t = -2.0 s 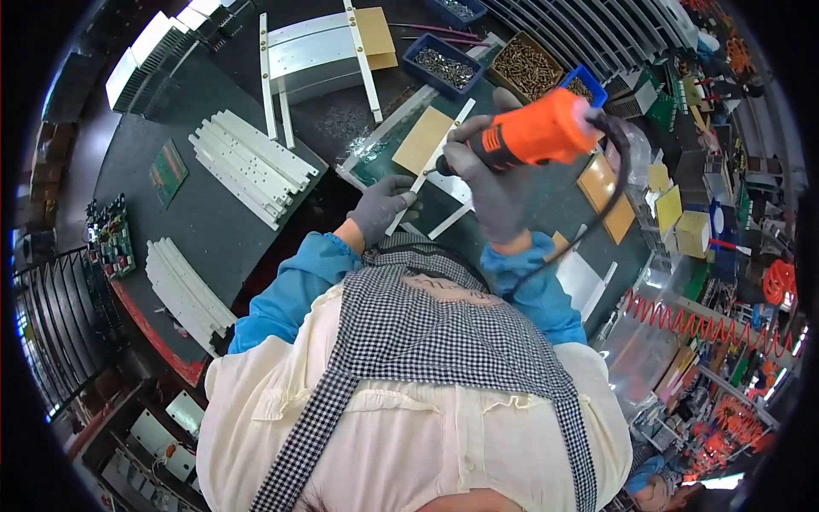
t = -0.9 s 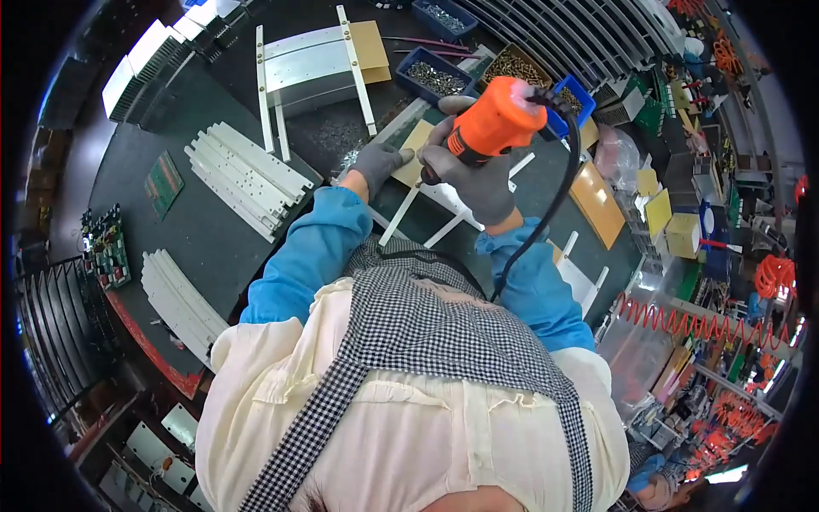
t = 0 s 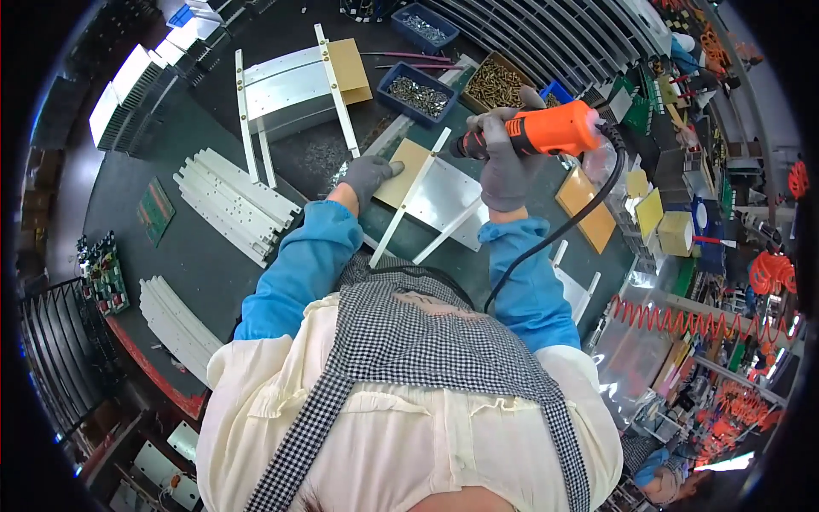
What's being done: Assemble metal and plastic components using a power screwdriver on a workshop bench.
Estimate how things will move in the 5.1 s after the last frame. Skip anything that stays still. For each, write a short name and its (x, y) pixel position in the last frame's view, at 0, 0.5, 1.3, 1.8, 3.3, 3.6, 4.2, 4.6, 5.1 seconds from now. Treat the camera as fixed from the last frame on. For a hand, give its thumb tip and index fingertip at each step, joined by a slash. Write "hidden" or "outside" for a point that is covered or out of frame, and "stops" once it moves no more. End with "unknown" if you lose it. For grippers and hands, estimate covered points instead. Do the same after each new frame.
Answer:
orange power screwdriver: (535, 133) (537, 104) (605, 165) (584, 218) (595, 224) (597, 228) (598, 227) (619, 250) (629, 259)
small brass screws: hidden hidden hidden hidden hidden hidden (493, 79) (484, 159) (475, 223)
left hand: (404, 165)/(393, 172) (403, 167)/(391, 173) (423, 159)/(415, 127) (478, 88)/(473, 77) (476, 92)/(479, 84) (477, 90)/(477, 83) (488, 79)/(496, 76) (481, 161)/(488, 162) (470, 225)/(476, 224)
right hand: (487, 122)/(522, 94) (497, 95)/(523, 79) (551, 151)/(568, 116) (565, 200)/(573, 204) (576, 206)/(581, 209) (577, 208)/(581, 212) (578, 209)/(584, 212) (607, 228)/(622, 222) (626, 247)/(620, 224)

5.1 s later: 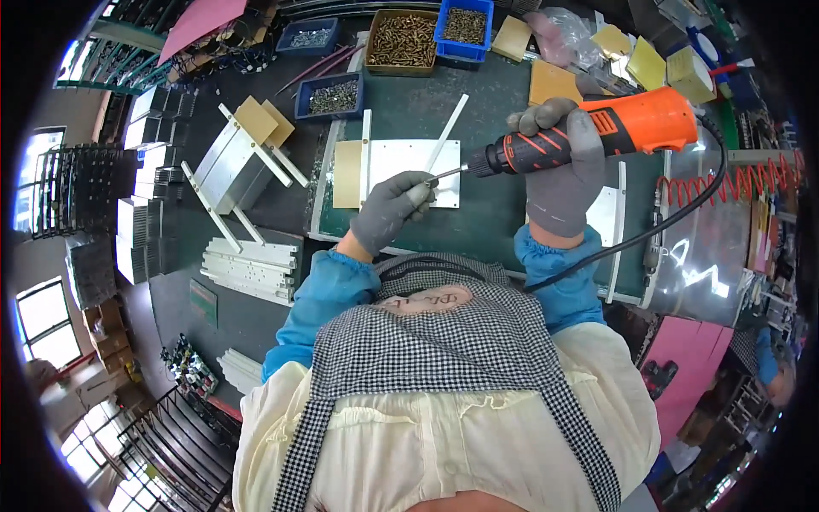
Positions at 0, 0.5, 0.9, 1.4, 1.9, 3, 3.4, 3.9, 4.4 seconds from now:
orange power screwdriver: (595, 133) (583, 126) (575, 126) (610, 129) (600, 110) (484, 51) (476, 49) (473, 53) (481, 48)
white square bar: (436, 151) (436, 151) (436, 151) (432, 164) (447, 175) (454, 181) stops
left hand: (424, 188)/(435, 183) (419, 192)/(428, 184) (419, 188)/(432, 184) (413, 215)/(398, 210) (440, 212)/(448, 221) (458, 223)/(467, 216) (458, 221)/(468, 213) (458, 221)/(468, 212) (444, 223)/(458, 217)
right hand: (579, 120)/(556, 96) (569, 110)/(562, 78) (576, 105)/(566, 88) (618, 105)/(618, 94) (579, 88)/(595, 76) (438, 81)/(451, 66) (427, 86)/(451, 63) (426, 85)/(445, 78) (439, 81)/(448, 51)

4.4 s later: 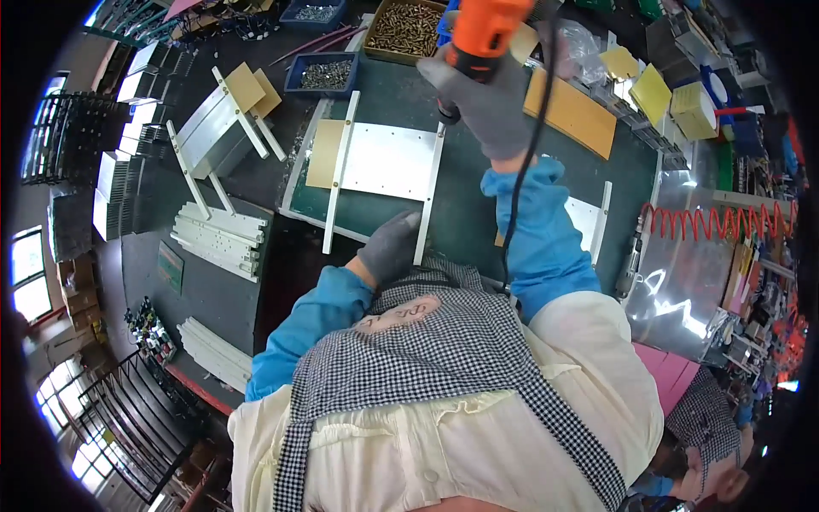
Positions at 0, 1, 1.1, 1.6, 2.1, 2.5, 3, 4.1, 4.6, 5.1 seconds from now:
orange power screwdriver: (481, 41) (508, 119) (507, 120) (510, 126) (530, 134) (534, 133) (555, 133) (476, 151) (483, 148) (589, 291)
white square bar: (433, 179) (429, 198) (429, 198) (429, 198) (429, 198) (429, 198) (429, 198) (431, 201) (435, 201) (441, 185)
left hand: (417, 217)/(432, 213) (367, 192)/(392, 211) (366, 190)/(389, 212) (380, 191)/(401, 208) (370, 184)/(383, 215) (373, 187)/(389, 208) (412, 218)/(410, 216) (435, 229)/(431, 225) (435, 231)/(440, 228) (449, 231)/(453, 222)
right hand: (430, 67)/(446, 39) (478, 120)/(474, 78) (478, 123)/(474, 79) (476, 129)/(482, 85) (509, 125)/(510, 86) (507, 124)/(510, 84) (509, 131)/(525, 90) (416, 184)/(431, 125) (413, 170)/(444, 133) (492, 249)/(572, 186)

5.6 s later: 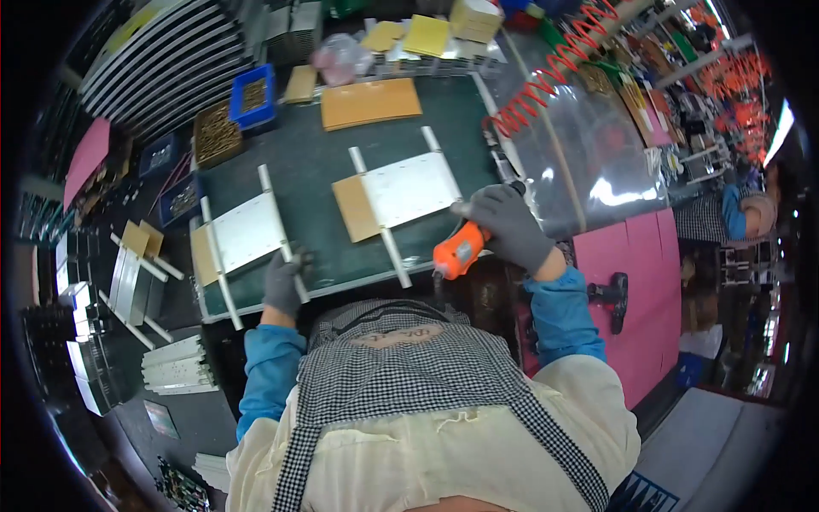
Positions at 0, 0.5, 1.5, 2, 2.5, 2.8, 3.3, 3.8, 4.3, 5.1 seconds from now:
orange power screwdriver: (473, 236) (549, 207) (565, 202) stops
aluminium heat sink with white rails and tan tab: (247, 232) (248, 229) (218, 242) stops
white square bar: (282, 233) (281, 219) (245, 230) (248, 245) stops
aluminium heat sink with white rails and tan tab: (411, 188) (411, 188) (411, 188) (417, 192) (417, 167) (407, 178) (399, 153) (427, 153) (405, 145) (388, 192)
aluminium heat sink with white rails and tan tab: (124, 284) (124, 284) (124, 284) (124, 284) (124, 284) (124, 284) (124, 284) (133, 256) (127, 206) (374, 155)
left hand: (298, 254)/(298, 242) (279, 241)/(292, 249) (264, 257)/(249, 258) (415, 179)/(392, 167) (397, 200)/(395, 197) (371, 205)/(368, 196) (141, 330)/(115, 325) (117, 275)/(114, 271) (89, 233)/(99, 233) (314, 134)/(326, 160)
right hand: (477, 235)/(459, 208) (552, 205)/(542, 193) (449, 249)/(451, 240) (411, 290)/(399, 290) (458, 191)/(450, 187) (449, 170)/(441, 162) (453, 107)/(446, 103) (484, 123)/(470, 126) (461, 139)/(448, 135) (446, 207)/(436, 198)

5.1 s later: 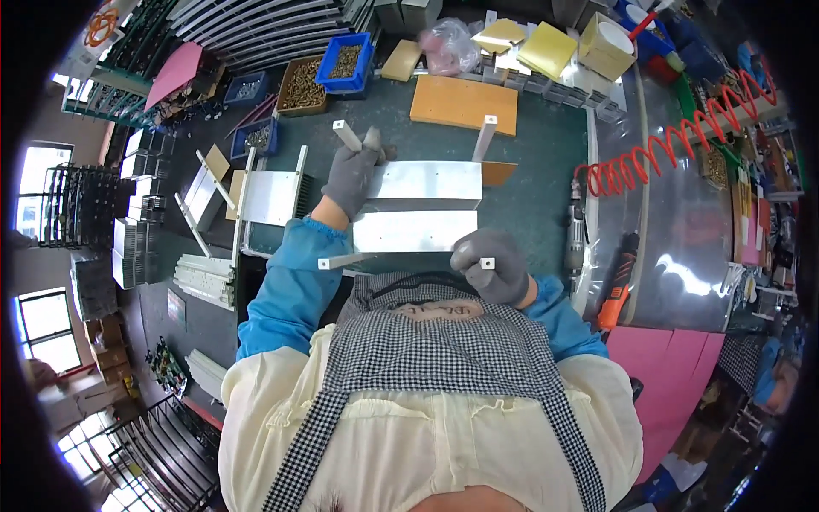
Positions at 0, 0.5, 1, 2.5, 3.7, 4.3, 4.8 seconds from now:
aluminium heat sink with white rails and tan tab: (415, 232) (401, 221) (407, 226) (425, 231) stops
left hand: (375, 133)/(383, 161) (393, 145)/(395, 157) (386, 143)/(389, 156) (377, 176)/(372, 164) (379, 188)/(390, 187) (373, 193)/(385, 192) (375, 188)/(382, 192)
right hand: (461, 274)/(458, 258) (454, 278)/(448, 263) (465, 265)/(457, 253) (479, 201)/(486, 208) (473, 203)/(483, 208) (516, 132)/(527, 100) (507, 146)/(499, 120)

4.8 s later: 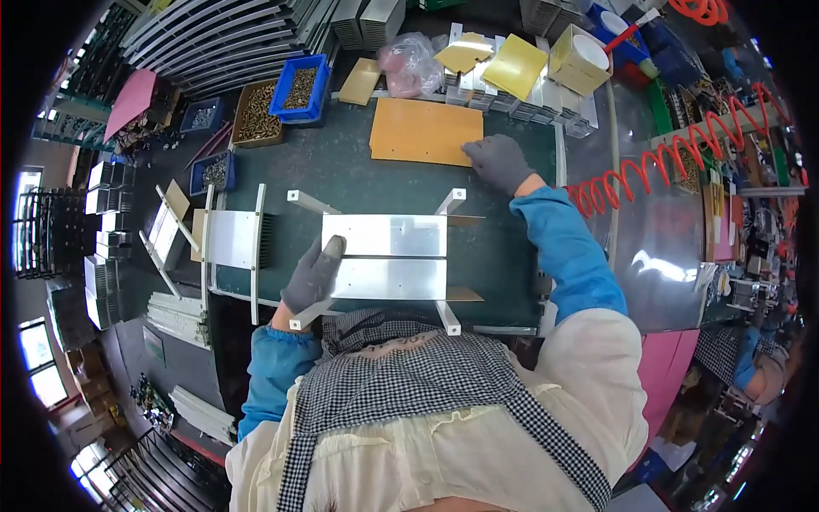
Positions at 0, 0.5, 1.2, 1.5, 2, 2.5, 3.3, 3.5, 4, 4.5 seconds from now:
aluminium heat sink with white rails and tan tab: (389, 278) (391, 278) (391, 302) (386, 296) (387, 300) (387, 294) (389, 296) stops
aluminium heat sink with white rails and tan tab: (384, 236) (387, 234) (392, 214) hidden hidden hidden hidden hidden hidden hidden
orange plastic sheet with holes: (426, 132) (424, 134) (403, 264) (403, 256) stops
left hand: (337, 238)/(344, 235) (340, 240)/(346, 232) (343, 256)/(356, 236) (351, 246)/(350, 227) (351, 248)/(352, 222) (349, 247)/(350, 219) (349, 245)/(352, 222) (347, 244)/(354, 225) (349, 245)/(349, 223) (348, 245)/(356, 227)
right hand: (472, 173)/(465, 145) (502, 145)/(503, 132) (467, 238)/(471, 215) (475, 229)/(491, 211) (458, 251)/(451, 237) (455, 249)/(448, 236) (454, 252)/(447, 238) (452, 250)/(447, 240) (459, 248)/(451, 233) (457, 254)/(443, 238)

